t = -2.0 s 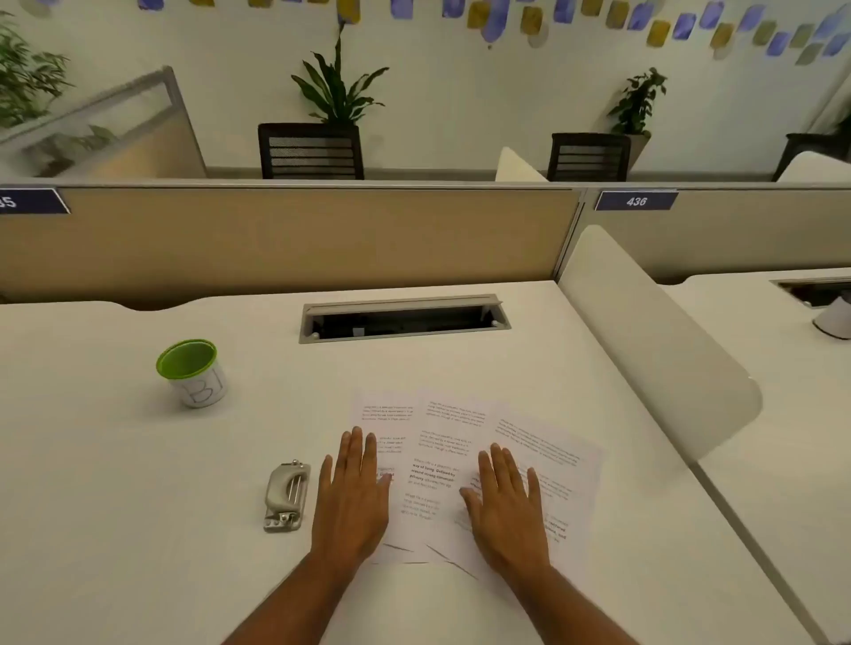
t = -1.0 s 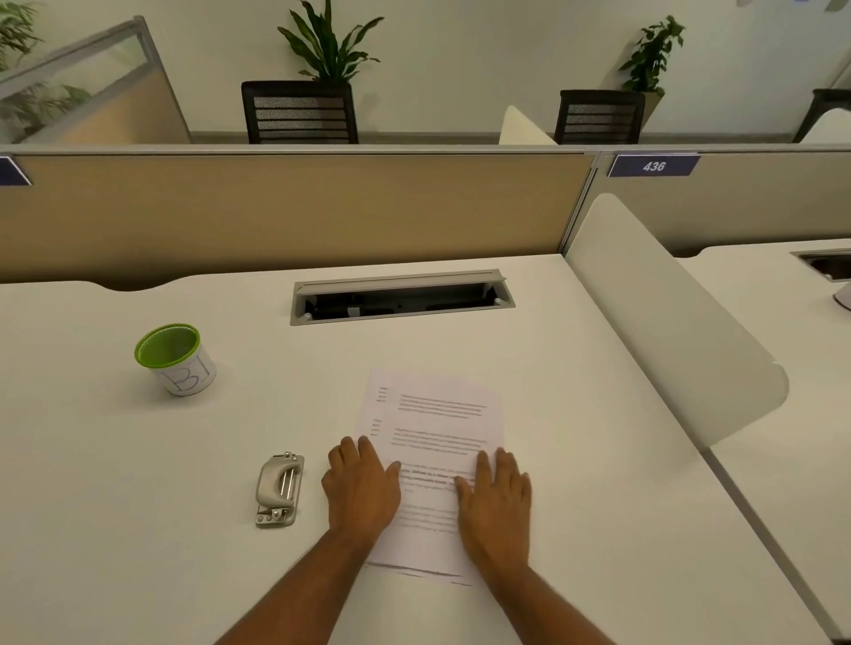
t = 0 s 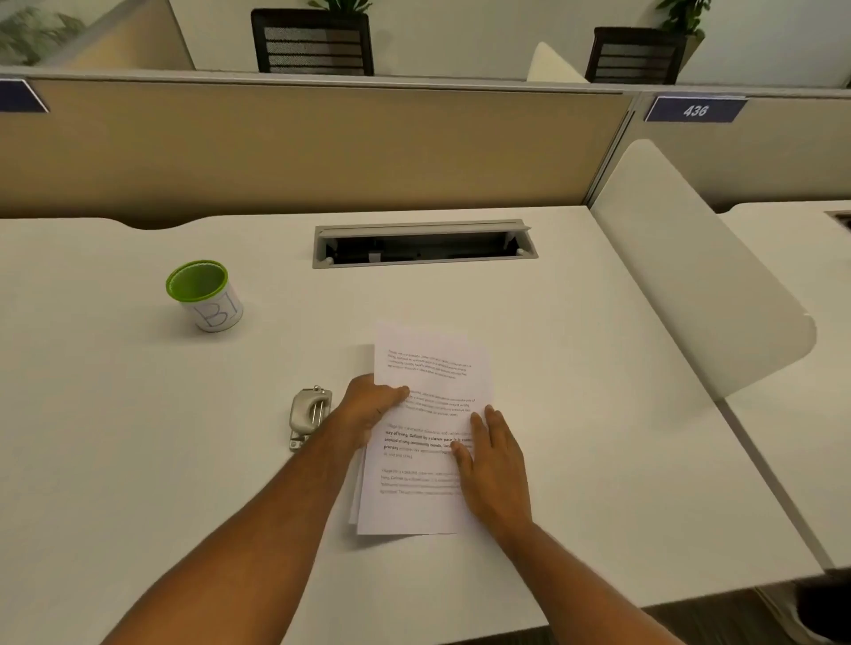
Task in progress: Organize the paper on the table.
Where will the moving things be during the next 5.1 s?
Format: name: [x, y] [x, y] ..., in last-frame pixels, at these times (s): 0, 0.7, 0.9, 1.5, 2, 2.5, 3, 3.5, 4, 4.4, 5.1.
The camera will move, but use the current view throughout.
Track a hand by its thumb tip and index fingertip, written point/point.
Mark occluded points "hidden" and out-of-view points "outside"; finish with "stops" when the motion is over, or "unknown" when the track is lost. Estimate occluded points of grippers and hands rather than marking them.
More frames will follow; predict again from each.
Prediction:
stack of printed paper sheets: [425, 431] [467, 370] [464, 387] [453, 335] [473, 340] [470, 379] [478, 387] [480, 331] [474, 382] [480, 362] [480, 374]
left hand: [409, 394]/[406, 387] [414, 379]/[415, 355] [417, 407]/[422, 380] [425, 378]/[426, 359] [366, 350]/[361, 332] [393, 390]/[389, 368] [401, 393]/[401, 371] [414, 375]/[411, 355] [386, 380]/[384, 363] [412, 375]/[417, 356] [424, 390]/[431, 370]
right hand: [458, 440]/[479, 410] [520, 392]/[521, 368] [507, 414]/[506, 391] [497, 436]/[510, 406] [559, 378]/[559, 357] [548, 408]/[542, 391] [552, 426]/[547, 407] [497, 408]/[507, 363] [535, 385]/[523, 359] [545, 377]/[541, 354] [535, 407]/[527, 384]

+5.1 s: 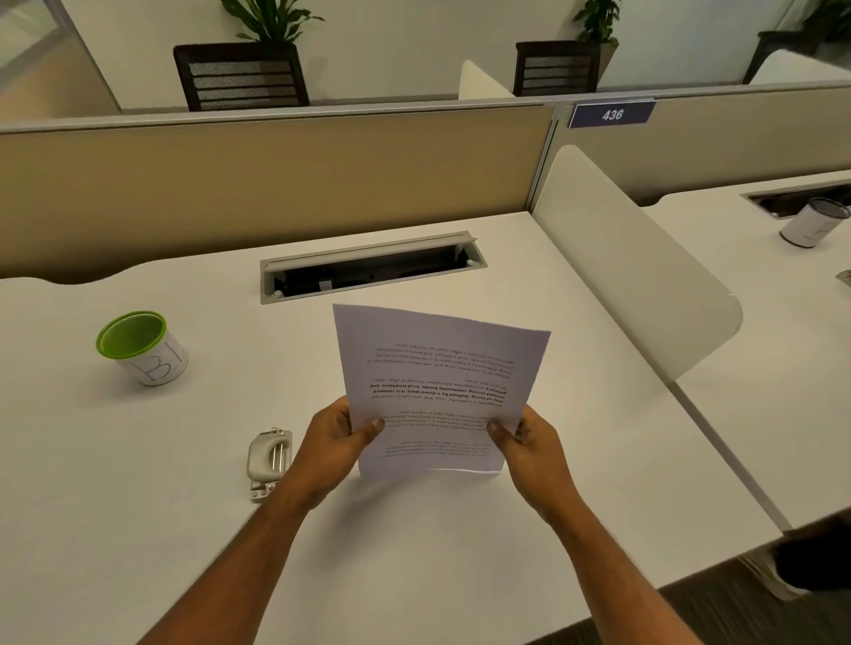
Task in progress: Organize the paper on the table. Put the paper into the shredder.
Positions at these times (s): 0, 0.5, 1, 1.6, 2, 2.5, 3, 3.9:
stack of printed paper sheets: [436, 394] [425, 334] [440, 372] [432, 414] [437, 427] [432, 397] [434, 405] [365, 447]
silver hole punch: [269, 464] [269, 464] [269, 464] [269, 464] [269, 464] [269, 464] [269, 464] [238, 464]
left hand: [382, 418]/[388, 396] [389, 389]/[390, 366] [340, 385]/[326, 374] [359, 438]/[355, 417] [363, 445]/[360, 420] [389, 449]/[381, 434] [330, 449]/[328, 438] [251, 448]/[261, 465]
right hand: [494, 420]/[482, 398] [477, 444]/[482, 406] [542, 393]/[532, 376] [531, 430]/[515, 428] [533, 446]/[518, 438] [468, 447]/[456, 449] [465, 448]/[462, 427] [417, 448]/[405, 433]

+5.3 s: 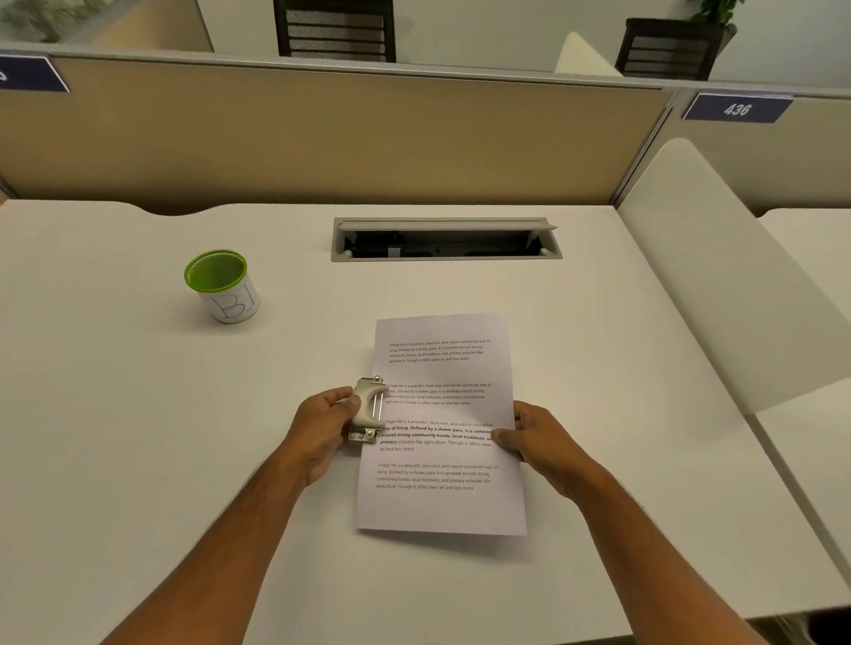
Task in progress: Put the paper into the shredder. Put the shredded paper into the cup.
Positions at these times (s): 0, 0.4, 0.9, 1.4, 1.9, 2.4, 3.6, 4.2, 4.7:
stack of printed paper sheets: [441, 420] [455, 420] [465, 417] [489, 420] [499, 418] [508, 386] [537, 324] [541, 322] [537, 327]
silver hole punch: [367, 410] [380, 407] [387, 404] [358, 394] [328, 417] stops
left hand: [357, 401]/[357, 395] [372, 405]/[373, 396] [374, 391]/[378, 389] [339, 384]/[348, 391] [306, 407]/[316, 412] [427, 370]/[434, 373] [483, 314]/[483, 315] [456, 322]/[461, 323] [356, 369]/[371, 361]
right hand: [494, 432]/[483, 413] [509, 436]/[496, 414] [520, 431]/[506, 412] [544, 439]/[528, 421] [555, 438]/[539, 421] [562, 401]/[546, 384] [586, 329]/[592, 327] [546, 335]/[545, 324] [429, 399]/[414, 379]

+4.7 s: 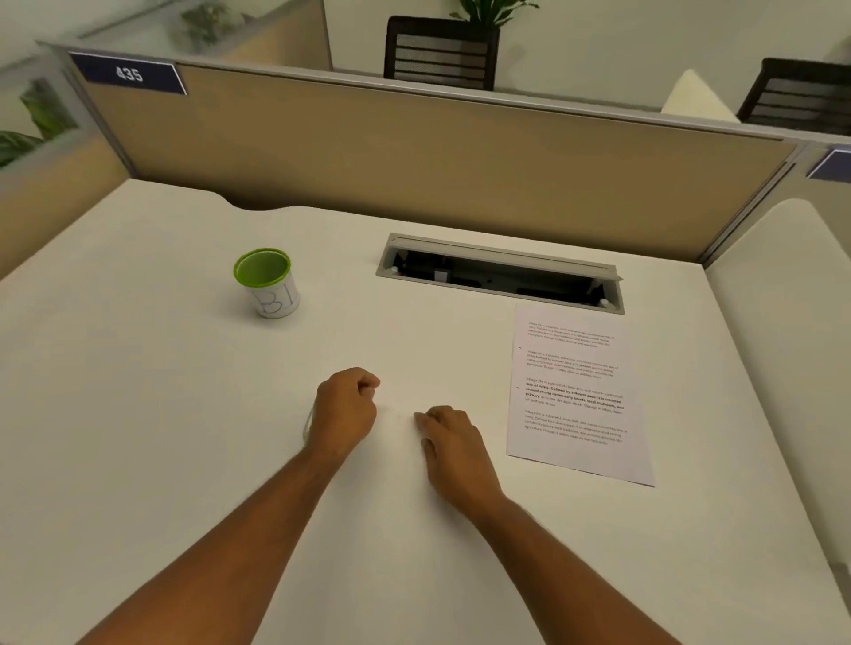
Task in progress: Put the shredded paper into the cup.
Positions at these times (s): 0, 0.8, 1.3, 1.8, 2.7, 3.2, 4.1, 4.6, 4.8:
tiny white paper scraps: hidden hidden hidden hidden [417, 464] hidden hidden [273, 267] hidden
left hand: [362, 391]/[379, 386] [362, 426]/[374, 420] [364, 479]/[377, 470] [360, 482]/[368, 474] [363, 484]/[370, 480] [374, 466]/[380, 459] [254, 288]/[244, 257] [272, 284]/[249, 239] [270, 283]/[247, 238]
right hand: [430, 439]/[421, 414] [407, 468]/[390, 439] [406, 487]/[391, 472] [385, 481]/[388, 482] [424, 460]/[416, 470] [433, 452]/[425, 461] [309, 288]/[305, 300] [274, 254]/[278, 260] [277, 257]/[278, 266]

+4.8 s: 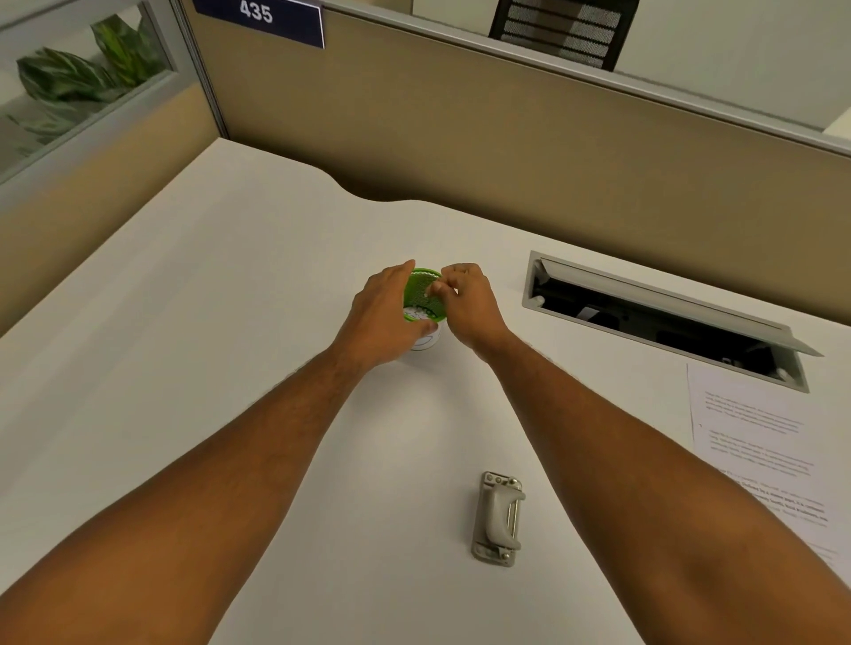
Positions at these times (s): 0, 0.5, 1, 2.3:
left hand: [436, 322]/[409, 259] [436, 324]/[408, 262] [435, 323]/[407, 262] [530, 446]/[540, 409]
right hand: [438, 285]/[433, 293] [432, 302]/[437, 295] [421, 301]/[428, 297] [656, 476]/[639, 464]

